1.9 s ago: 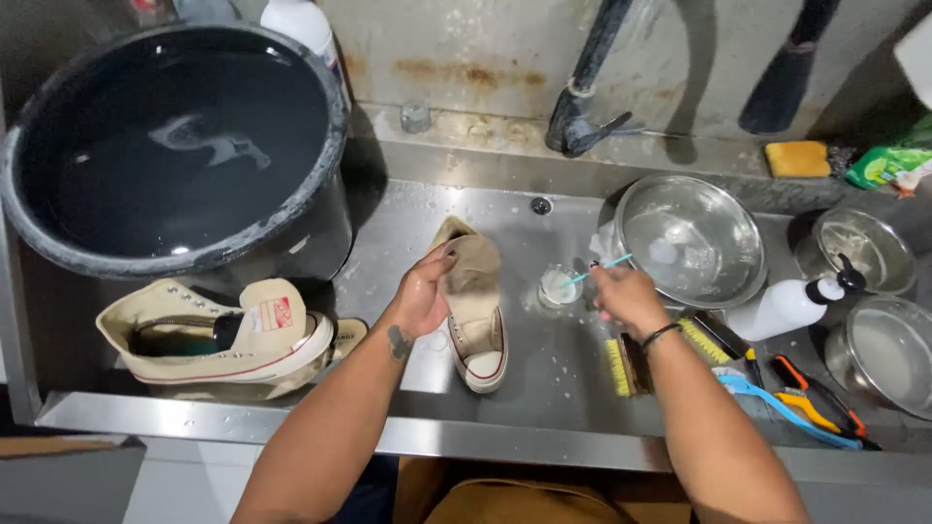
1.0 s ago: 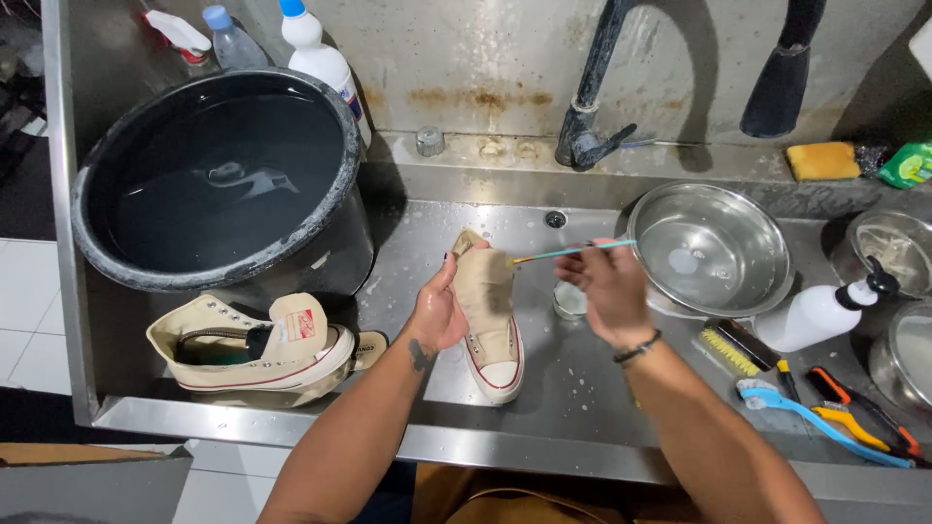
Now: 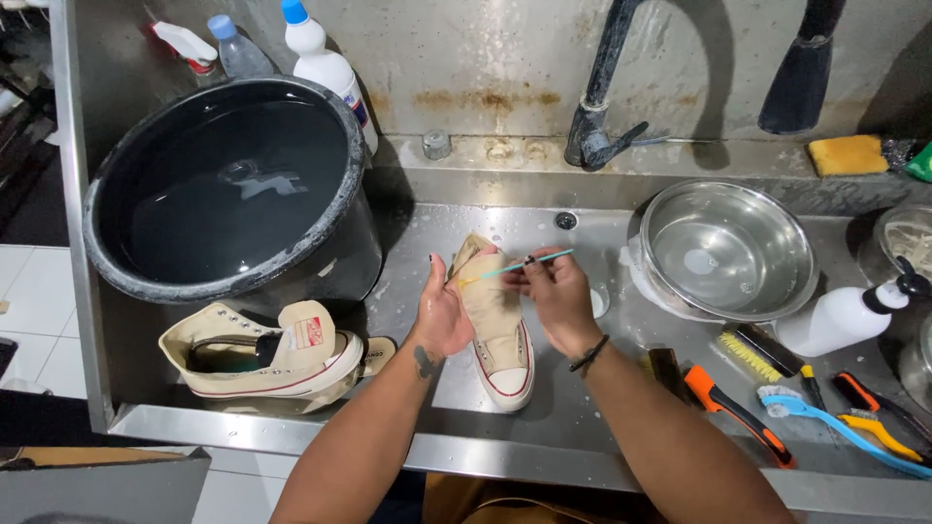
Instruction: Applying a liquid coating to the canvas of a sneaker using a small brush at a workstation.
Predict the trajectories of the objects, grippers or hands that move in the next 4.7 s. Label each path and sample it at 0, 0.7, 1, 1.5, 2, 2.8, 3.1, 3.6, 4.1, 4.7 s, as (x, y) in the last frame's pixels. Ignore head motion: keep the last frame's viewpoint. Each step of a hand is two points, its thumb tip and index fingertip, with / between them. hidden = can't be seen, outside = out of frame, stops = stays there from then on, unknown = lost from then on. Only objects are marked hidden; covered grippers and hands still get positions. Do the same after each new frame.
small teal paintbrush: (515, 266) (517, 284) (520, 283) (533, 259) (533, 256) (565, 250) (583, 254) (629, 272) (547, 272) (532, 271)
left hand: (432, 253)/(494, 246) (434, 255)/(487, 245) (437, 255)/(486, 246) (447, 256)/(496, 249) (447, 255)/(492, 247) (462, 257)/(500, 250) (461, 259)/(499, 254) (465, 263)/(501, 265) stops
right hand: (532, 260)/(532, 258) (528, 274)/(527, 271) (531, 273)/(531, 269) (548, 251)/(548, 250) (550, 249)/(550, 248) (581, 245)/(579, 244) (594, 246)/(592, 247) (638, 265)/(632, 258) (560, 261)/(560, 258) (546, 261)/(548, 261)

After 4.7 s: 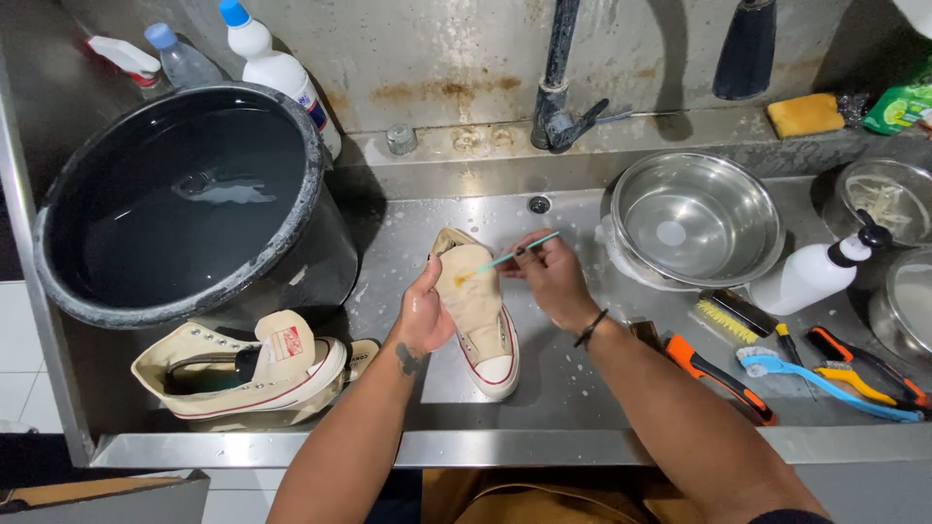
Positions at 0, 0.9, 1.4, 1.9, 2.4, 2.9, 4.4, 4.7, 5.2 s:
small teal paintbrush: (507, 258) (511, 242) (493, 260) (528, 245) (513, 253) (499, 276) (575, 240) (510, 274) (522, 255)
left hand: (437, 253)/(477, 251) (407, 252)/(469, 236) (407, 251)/(470, 237) (413, 249)/(477, 244) (414, 250)/(478, 248) (419, 252)/(478, 250) (444, 263)/(481, 266) stops
right hand: (520, 246)/(522, 246) (528, 234)/(526, 237) (504, 249)/(505, 247) (542, 234)/(544, 234) (526, 244)/(524, 246) (508, 267)/(508, 264) (588, 234)/(585, 230) (521, 261)/(520, 260) (535, 244)/(535, 241)

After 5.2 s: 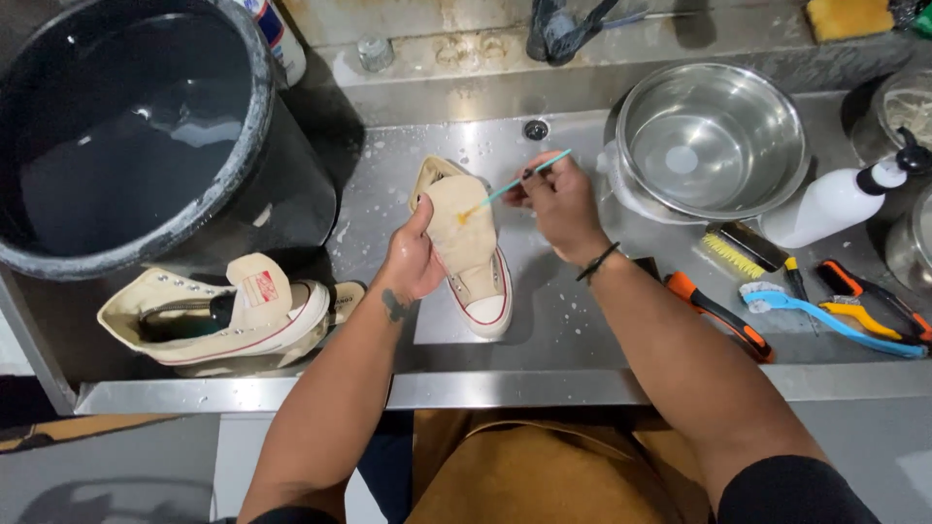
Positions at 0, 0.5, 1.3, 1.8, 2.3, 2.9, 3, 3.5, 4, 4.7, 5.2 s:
small teal paintbrush: (514, 185) (486, 211) (505, 197) (519, 185) (533, 185) (517, 191) (538, 186) (511, 189) (530, 171) (587, 185) (525, 197)
left hand: (424, 193)/(469, 196) (424, 194)/(468, 196) (426, 196)/(472, 196) (435, 198)/(475, 196) (431, 199)/(470, 197) (431, 198)/(471, 195) (432, 198)/(471, 196) (433, 198)/(474, 194) (435, 195)/(475, 191) (453, 207)/(475, 199) (450, 202)/(479, 204)
right hand: (528, 172)/(529, 169) (491, 198)/(491, 198) (512, 182)/(514, 182) (533, 176)/(532, 182) (544, 173)/(545, 178) (532, 181)/(531, 185) (553, 175)/(553, 176) (526, 180)/(528, 180) (549, 162)/(549, 163) (594, 176)/(588, 177) (540, 185)/(537, 184)

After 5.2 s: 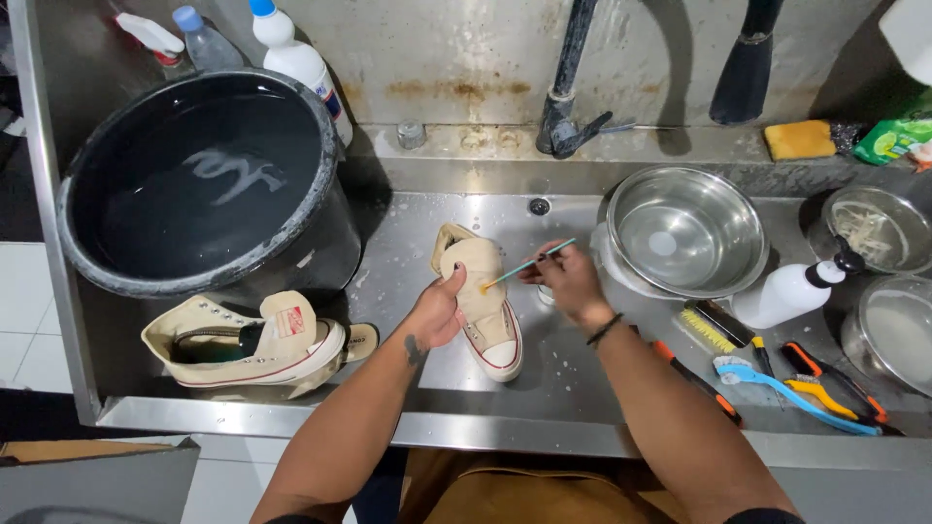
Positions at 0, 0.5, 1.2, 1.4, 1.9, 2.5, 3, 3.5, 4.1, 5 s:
small teal paintbrush: (527, 265) (505, 282) (529, 269) (525, 276) (509, 283) (487, 289) (516, 373) (564, 307) (556, 267) (500, 293)
left hand: (464, 263)/(487, 267) (461, 258)/(487, 262) (472, 264)/(481, 268) (478, 277)/(482, 272) (470, 273)/(468, 272) (470, 269)/(466, 267) stops
right hand: (541, 256)/(538, 254) (512, 268)/(510, 267) (534, 258)/(534, 261) (528, 262)/(527, 266) (506, 272)/(505, 279) (491, 291)/(485, 292) (516, 386)/(512, 381) (568, 309)/(553, 299) (555, 268)/(550, 264) (501, 293)/(492, 295)

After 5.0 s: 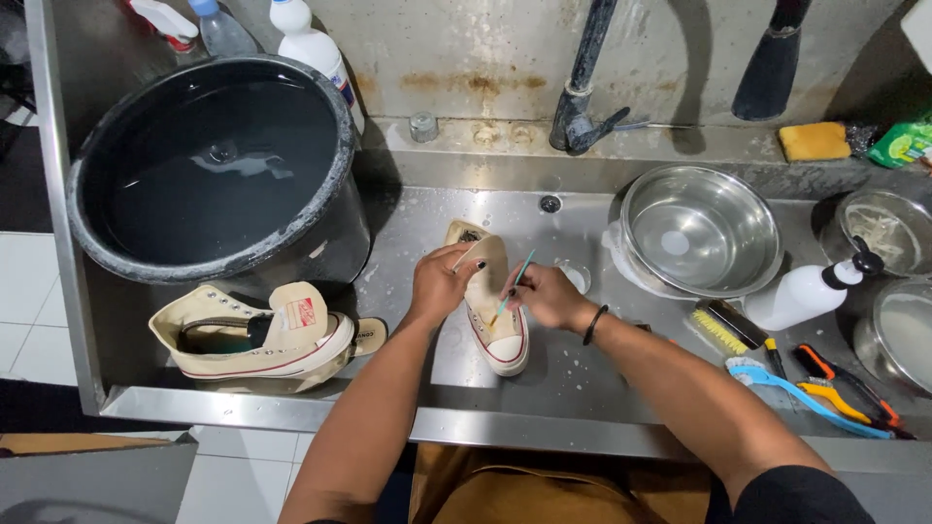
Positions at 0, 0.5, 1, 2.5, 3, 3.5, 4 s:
small teal paintbrush: (513, 287) (506, 274) (508, 278) (519, 300) (505, 320) (515, 303) (583, 255)
right hand: (513, 287)/(505, 288) (500, 279)/(495, 280) (501, 280)/(495, 281) (521, 299)/(518, 301) (496, 321)/(504, 328) (512, 304)/(517, 311) (577, 253)/(577, 261)

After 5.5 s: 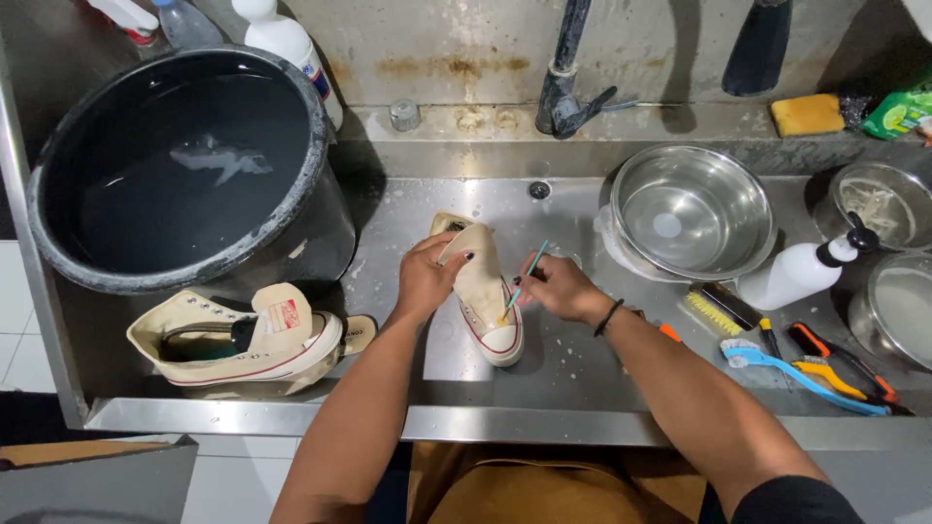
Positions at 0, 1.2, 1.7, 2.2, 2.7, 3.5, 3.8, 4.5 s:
small teal paintbrush: (523, 282) (527, 243) (520, 245) (509, 266) (538, 239) (600, 222) (537, 263) (537, 264)
left hand: (467, 253)/(459, 253) (459, 234)/(465, 256) (448, 230)/(455, 261) (436, 232)/(448, 261) (443, 233)/(455, 265) (480, 317)/(482, 301) (467, 308)/(479, 300) (478, 328)/(483, 323)
right hand: (524, 278)/(521, 284) (519, 239)/(514, 243) (510, 246)/(509, 250) (497, 263)/(492, 270) (521, 239)/(523, 244) (594, 222)/(591, 227) (535, 262)/(534, 264) (533, 263)/(532, 269)

